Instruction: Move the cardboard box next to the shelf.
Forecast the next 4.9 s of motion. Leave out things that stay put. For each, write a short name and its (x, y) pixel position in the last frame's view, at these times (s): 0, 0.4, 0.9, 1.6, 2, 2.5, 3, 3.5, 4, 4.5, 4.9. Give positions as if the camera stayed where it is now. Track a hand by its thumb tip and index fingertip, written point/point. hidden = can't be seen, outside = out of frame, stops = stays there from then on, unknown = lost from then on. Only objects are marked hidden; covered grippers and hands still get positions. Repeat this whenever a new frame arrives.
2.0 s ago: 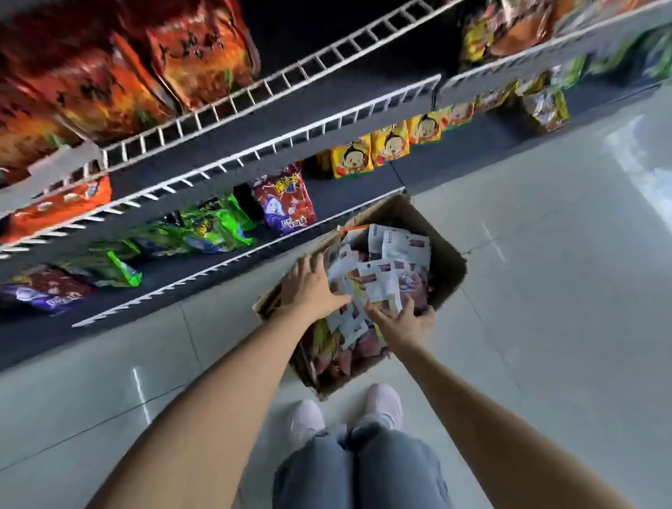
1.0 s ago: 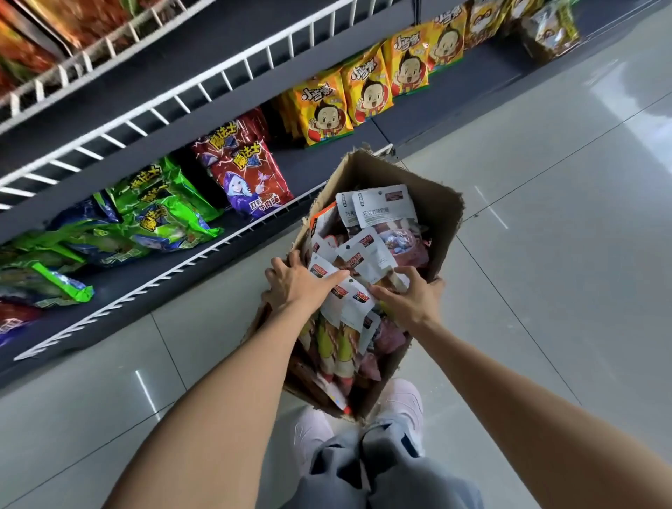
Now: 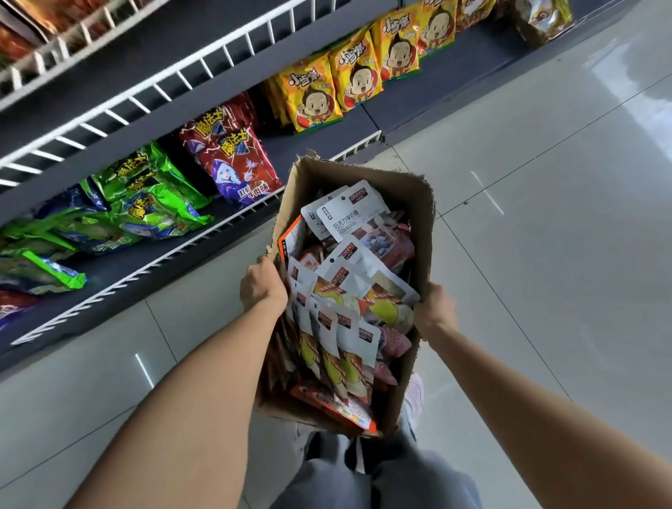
open cardboard box: (346, 294) (320, 345) outside hidden hidden hidden hidden hidden hidden hidden hidden
left hand: (256, 260)/(263, 275) (176, 327)/(197, 343) unknown
right hand: (423, 304)/(415, 295) (440, 317)/(425, 306) (202, 487)/(226, 406) unknown

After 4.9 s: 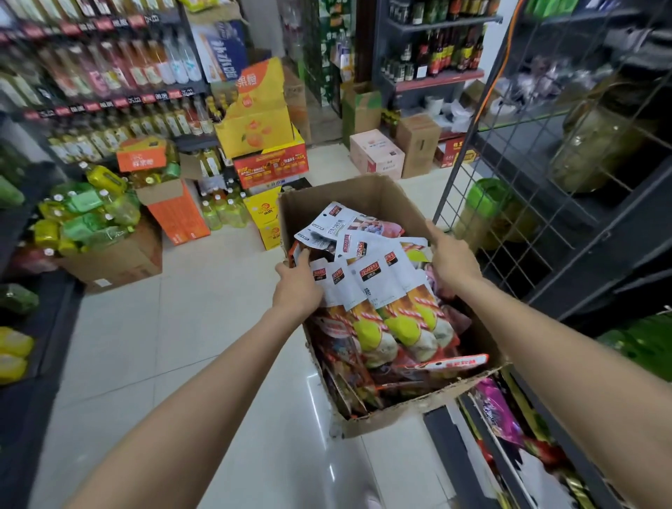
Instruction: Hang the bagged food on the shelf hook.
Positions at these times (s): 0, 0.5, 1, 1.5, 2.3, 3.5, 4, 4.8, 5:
white and green candy pouch: hidden (411, 303) (406, 296) (554, 226) hidden hidden hidden hidden hidden
white and green candy pouch: hidden (370, 317) (361, 312) (504, 193) hidden hidden hidden hidden hidden
left hand: (311, 283)/(305, 249) (365, 276)/(372, 242) (368, 261)/(365, 246) (535, 130)/(551, 148) unknown
right hand: (436, 248)/(427, 221) (400, 263)/(395, 252) (404, 263)/(399, 261) outside unknown

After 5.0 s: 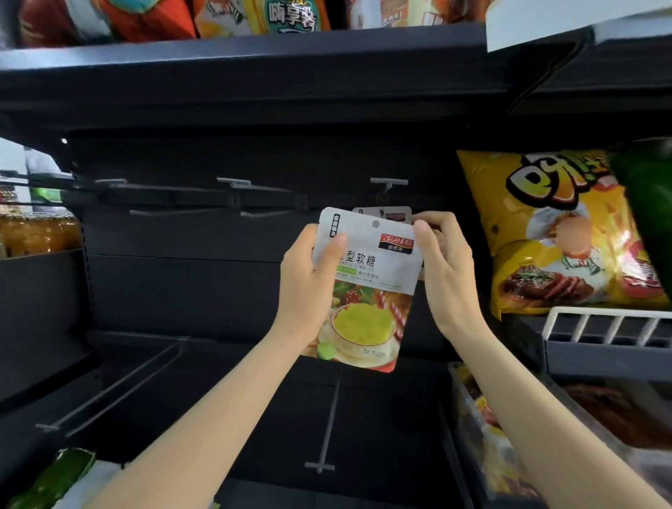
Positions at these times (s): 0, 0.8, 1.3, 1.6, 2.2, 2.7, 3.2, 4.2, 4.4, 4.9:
white and green candy pouch: (364, 291) (380, 279) (379, 261) (381, 256) (393, 250) stops
left hand: (343, 233)/(348, 235) (365, 237)/(358, 201) (367, 221)/(365, 209) (367, 235)/(367, 202) (291, 257)/(292, 251) outside outside outside outside outside
right hand: (416, 222)/(412, 218) (400, 229)/(402, 203) (400, 246)/(394, 204) (391, 248)/(391, 205) (320, 257)/(305, 250) outside outside outside outside outside

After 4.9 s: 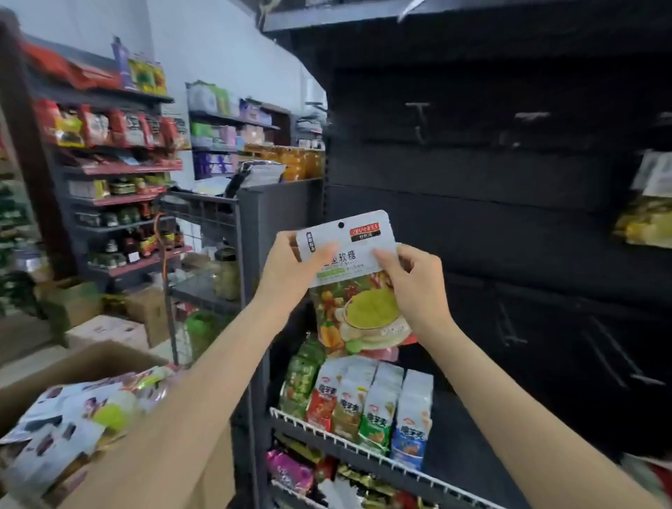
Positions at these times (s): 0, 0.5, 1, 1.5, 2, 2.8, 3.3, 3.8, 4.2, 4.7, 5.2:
white and pink chocolate candy pouch: (391, 351) outside outside outside outside outside outside hidden hidden hidden hidden
white and green candy pouch: (357, 283) outside outside outside outside outside outside outside outside outside hidden
left hand: (333, 244)/(314, 234) outside outside outside outside outside outside outside outside (669, 212)/(663, 196) (326, 308)/(328, 299)
right hand: (375, 246)/(374, 269) outside outside outside outside outside outside outside outside outside (367, 300)/(354, 297)

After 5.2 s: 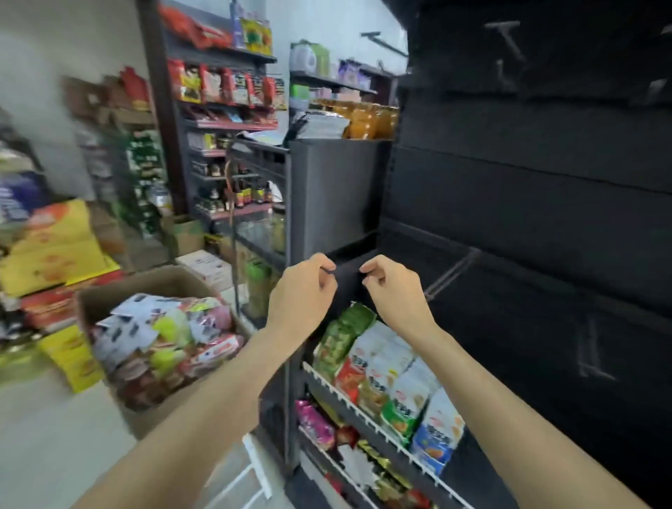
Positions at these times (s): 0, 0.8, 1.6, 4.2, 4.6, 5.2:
white and green candy pouch: hidden (157, 323) (160, 277) outside outside hidden
white and green candy pouch: hidden hidden (119, 326) outside outside outside
left hand: (326, 274)/(333, 265) (127, 339)/(123, 313) (130, 292)/(114, 294) outside outside outside
right hand: (375, 274)/(362, 269) (167, 323)/(175, 309) (192, 274)/(196, 274) outside outside outside

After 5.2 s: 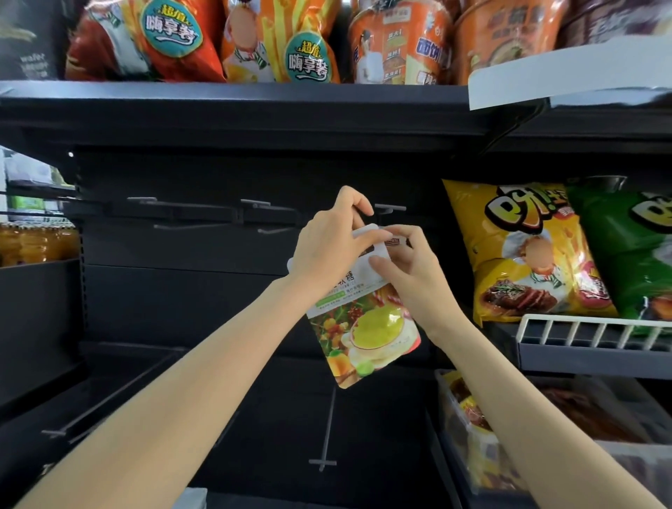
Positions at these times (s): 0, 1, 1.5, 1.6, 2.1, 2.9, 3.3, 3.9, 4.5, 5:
white and green candy pouch: (357, 310) (377, 297) (379, 279) (380, 280) (381, 270) stops
white and pink chocolate candy pouch: hidden hidden hidden hidden hidden hidden hidden outside outside (22, 388)
left hand: (390, 226)/(368, 210) (368, 275)/(363, 229) (357, 269)/(364, 228) (356, 267)/(364, 228) (331, 277)/(332, 259) outside outside outside outside outside
right hand: (371, 257)/(378, 232) (404, 259)/(399, 231) (391, 265)/(390, 226) (390, 266)/(389, 229) (364, 279)/(352, 265) outside outside outside outside outside/(10, 352)

